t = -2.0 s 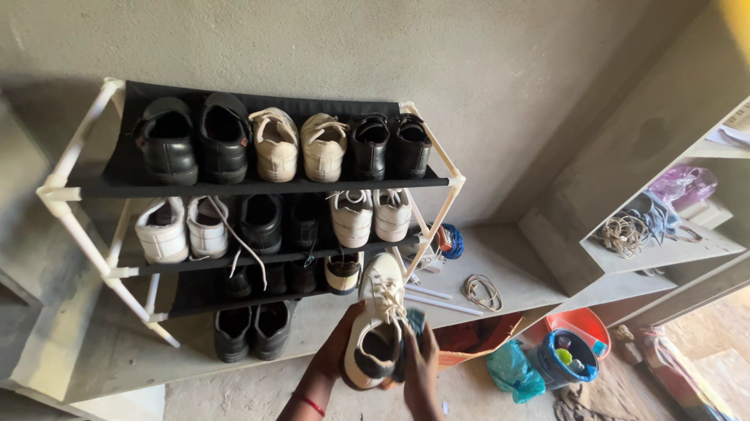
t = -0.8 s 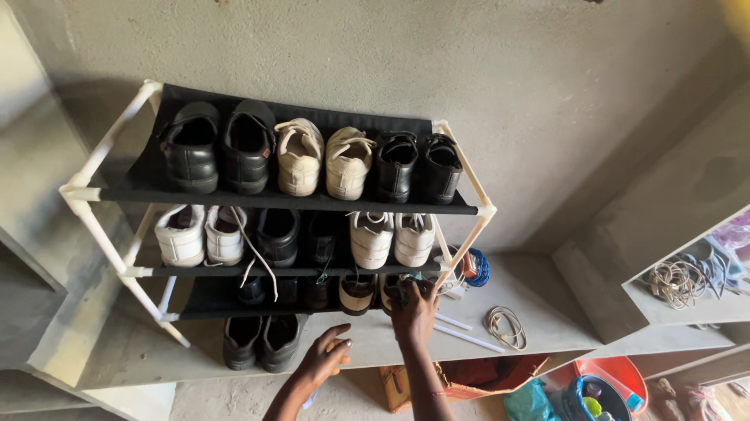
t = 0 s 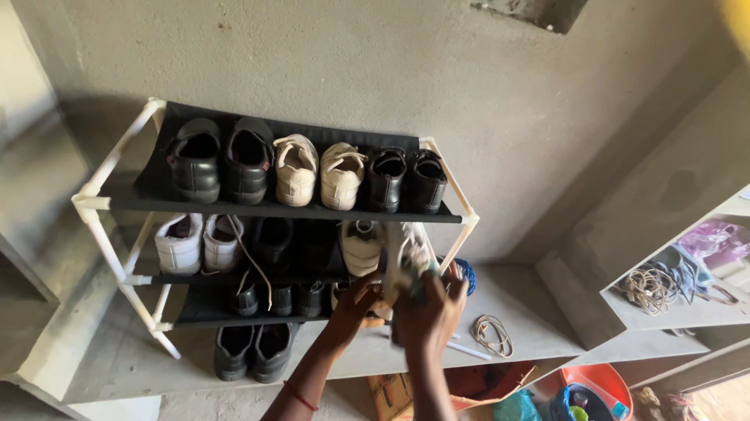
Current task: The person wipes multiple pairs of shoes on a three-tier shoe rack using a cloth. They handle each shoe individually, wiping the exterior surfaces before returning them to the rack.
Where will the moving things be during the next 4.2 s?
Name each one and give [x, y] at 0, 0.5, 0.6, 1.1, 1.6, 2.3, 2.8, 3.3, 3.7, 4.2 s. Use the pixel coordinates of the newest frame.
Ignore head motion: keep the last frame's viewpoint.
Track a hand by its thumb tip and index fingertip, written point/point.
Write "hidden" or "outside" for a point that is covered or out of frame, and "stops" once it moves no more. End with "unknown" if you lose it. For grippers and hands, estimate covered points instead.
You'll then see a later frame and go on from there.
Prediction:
teal patterned cloth: [420, 292] [431, 260] [421, 287] [444, 276] [419, 271] [383, 272] [339, 384] [414, 392] [427, 262] [394, 257]
white lace-up sneaker: [408, 260] [392, 317] [388, 316] [392, 351] [382, 344] [359, 330] [350, 296] [396, 312] [416, 253] [412, 247]
left hand: [379, 289]/[379, 271] [378, 321]/[393, 296] [369, 322]/[385, 295] [386, 394]/[374, 304] [378, 347]/[362, 296] [346, 322]/[350, 289] [326, 304]/[330, 283] [379, 310]/[388, 288] [358, 328]/[361, 311] [330, 325]/[333, 312]
right hand: [406, 289]/[418, 274] [427, 262]/[438, 246] [404, 306]/[416, 287] [442, 271]/[441, 265] [412, 270]/[416, 268] [376, 284]/[395, 259] [333, 402]/[347, 378] [398, 391]/[417, 367] [417, 265]/[431, 252] [382, 262]/[402, 242]

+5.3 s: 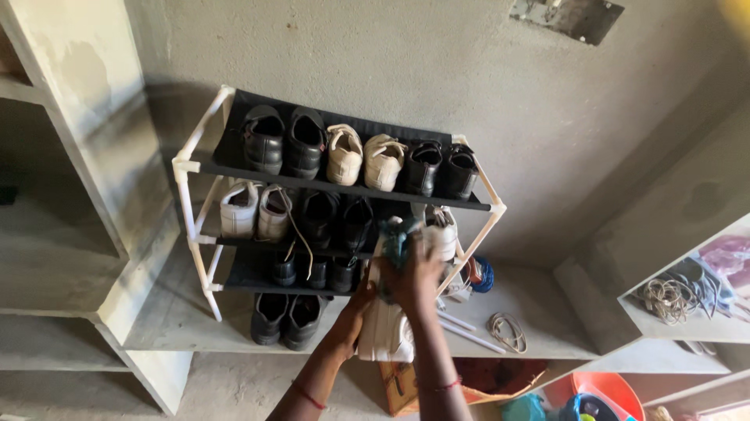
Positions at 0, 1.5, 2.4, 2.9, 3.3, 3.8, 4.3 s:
teal patterned cloth: [396, 243] [367, 242] [423, 216] [393, 281] [413, 253] [405, 279] [405, 218]
white lace-up sneaker: [387, 306] [374, 287] [378, 281] [372, 259] [382, 268] [386, 252] [394, 219]
left hand: [371, 281]/[371, 267] [361, 274]/[369, 270] [360, 271]/[386, 277] [347, 253]/[377, 253] [354, 258]/[388, 261] [369, 248]/[389, 246] [360, 254]/[344, 228]
right hand: [378, 263]/[412, 226] [382, 260]/[382, 233] [425, 234]/[431, 210] [394, 310]/[402, 284] [409, 278]/[417, 255] [370, 299]/[399, 276] [387, 236]/[401, 211]

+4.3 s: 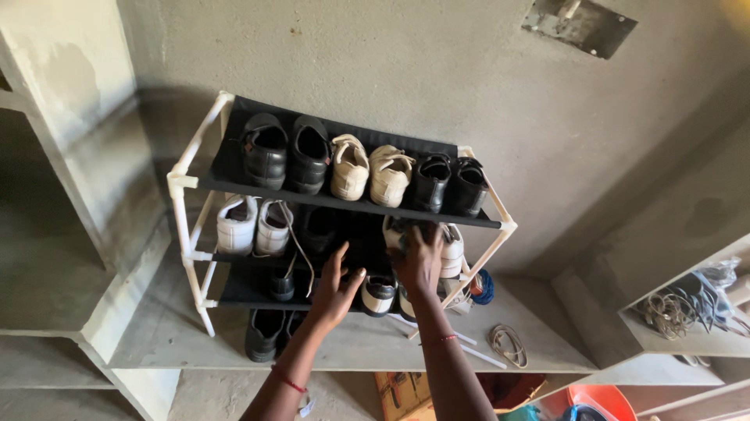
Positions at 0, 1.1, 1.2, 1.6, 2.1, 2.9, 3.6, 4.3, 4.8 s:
teal patterned cloth: [410, 235] [367, 249] [377, 241] [382, 308] [354, 276] [394, 247] [358, 251] [381, 303] [374, 309]
black lace-up shoe: [360, 237] [361, 234] [363, 235] [340, 284] [352, 272] [361, 303] [349, 301] [348, 276] [355, 268]
left hand: [363, 273]/[345, 244] [332, 275]/[330, 259] [334, 274]/[333, 258] [318, 280]/[328, 278] [339, 290]/[341, 265] [350, 295]/[347, 303] [332, 282]/[348, 287] [314, 268]/[341, 265] [322, 265]/[341, 267]
right hand: [391, 254]/[407, 228] [358, 243]/[375, 227] [363, 250]/[382, 237] [373, 311]/[391, 286] [338, 307]/[360, 276] [386, 258]/[394, 243] [357, 282]/[361, 253] [371, 332]/[383, 301] [355, 313]/[377, 295]

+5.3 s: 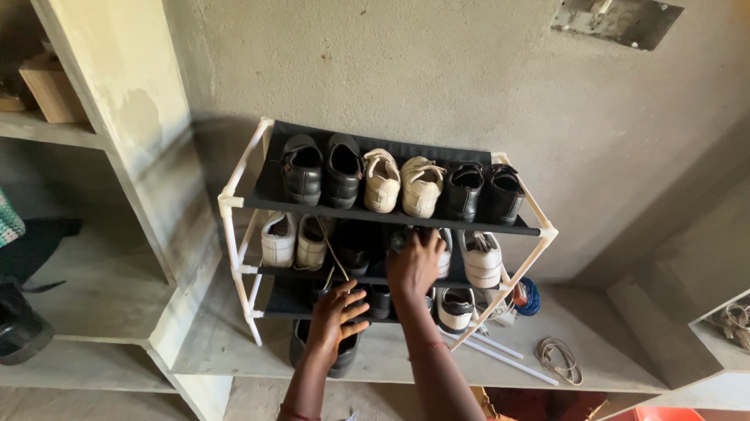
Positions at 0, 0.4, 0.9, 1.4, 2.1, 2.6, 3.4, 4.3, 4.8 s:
teal patterned cloth: [407, 240] [389, 242] [366, 242] [417, 297] [360, 278] [344, 298] [386, 244] [389, 238] [370, 337]
black lace-up shoe: [354, 246] [354, 246] [355, 243] [362, 273] [351, 282] [347, 305] [367, 319] [363, 325] [360, 298]
left hand: [345, 293]/[352, 284] [317, 298]/[327, 290] [324, 292]/[336, 289] [344, 284]/[345, 270] [341, 312]/[345, 299] [320, 306]/[340, 303] [330, 315]/[364, 314] [340, 304]/[362, 300] [336, 290]/[342, 271]
right hand: [394, 250]/[411, 235] [379, 257]/[386, 245] [351, 246]/[371, 238] [402, 293]/[420, 275] [351, 296]/[359, 275] [350, 322]/[351, 301] [391, 257]/[396, 241] [392, 248]/[400, 230] [344, 377]/[378, 339]

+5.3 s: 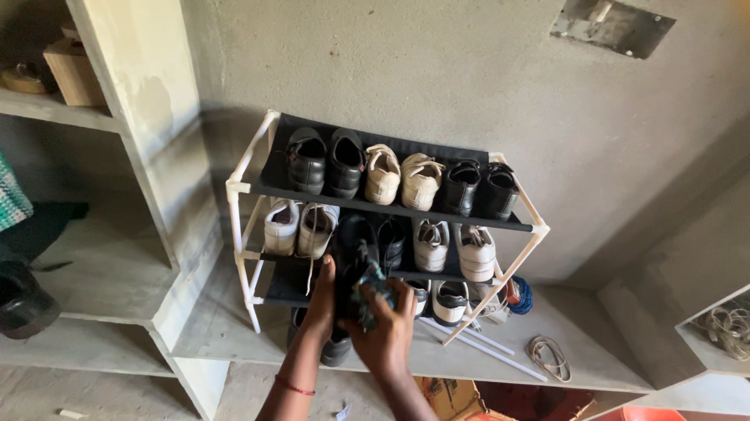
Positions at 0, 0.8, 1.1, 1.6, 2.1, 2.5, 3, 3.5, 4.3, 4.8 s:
teal patterned cloth: [374, 292] [398, 233] [396, 236] [404, 238] [391, 230] [320, 229] [322, 227] [335, 223] [339, 285] [339, 227]
black lace-up shoe: [354, 269] [346, 223] [350, 218] [368, 219] [360, 231] stops
white sneaker with long loose lace: [316, 230] [316, 230] [316, 230] [316, 230] [316, 230] [313, 232] [310, 233] [318, 231] [331, 262] [345, 280]
left hand: [328, 258]/[359, 261] [362, 259]/[350, 224] [354, 253]/[346, 231] [363, 255]/[367, 233] [331, 260]/[329, 237] [302, 272]/[305, 262] [311, 269]/[322, 269] [300, 270]/[321, 273] [318, 263]/[310, 244] [329, 284]/[334, 270]
right hand: [347, 325]/[366, 286] [386, 250]/[406, 222] [378, 252]/[389, 239] [386, 253]/[406, 238] [377, 260]/[387, 222] [314, 240]/[318, 217] [312, 240]/[323, 216] [316, 243]/[327, 220] [325, 316]/[329, 293] [334, 237]/[343, 219]

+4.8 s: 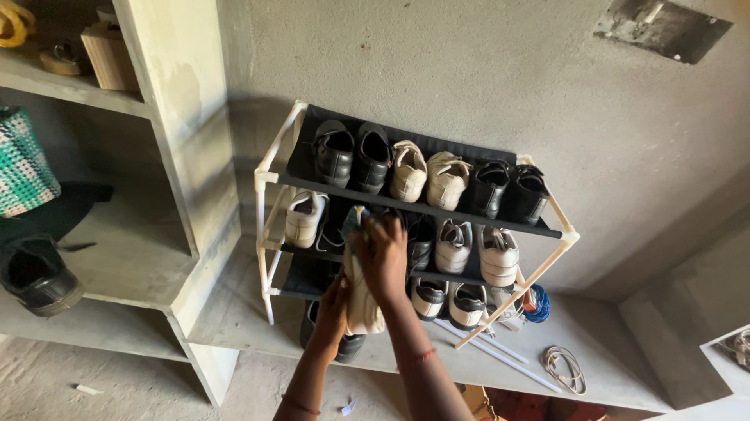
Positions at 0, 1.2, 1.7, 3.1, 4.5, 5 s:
teal patterned cloth: [361, 225] [385, 281] [404, 233] [387, 292] [345, 217] [304, 221]
white sneaker with long loose lace: [361, 278] [350, 268] [367, 277] [359, 263] [343, 224] [347, 228]
left hand: [346, 281]/[350, 267] [332, 267]/[356, 266] [350, 280]/[367, 280] [346, 266]/[342, 249] [327, 268]/[326, 249] [298, 270]/[300, 262]
right hand: [356, 235]/[365, 218] [380, 290]/[382, 279] [403, 243]/[407, 232] [379, 300]/[396, 278] [338, 238]/[344, 217] [294, 239]/[306, 214]

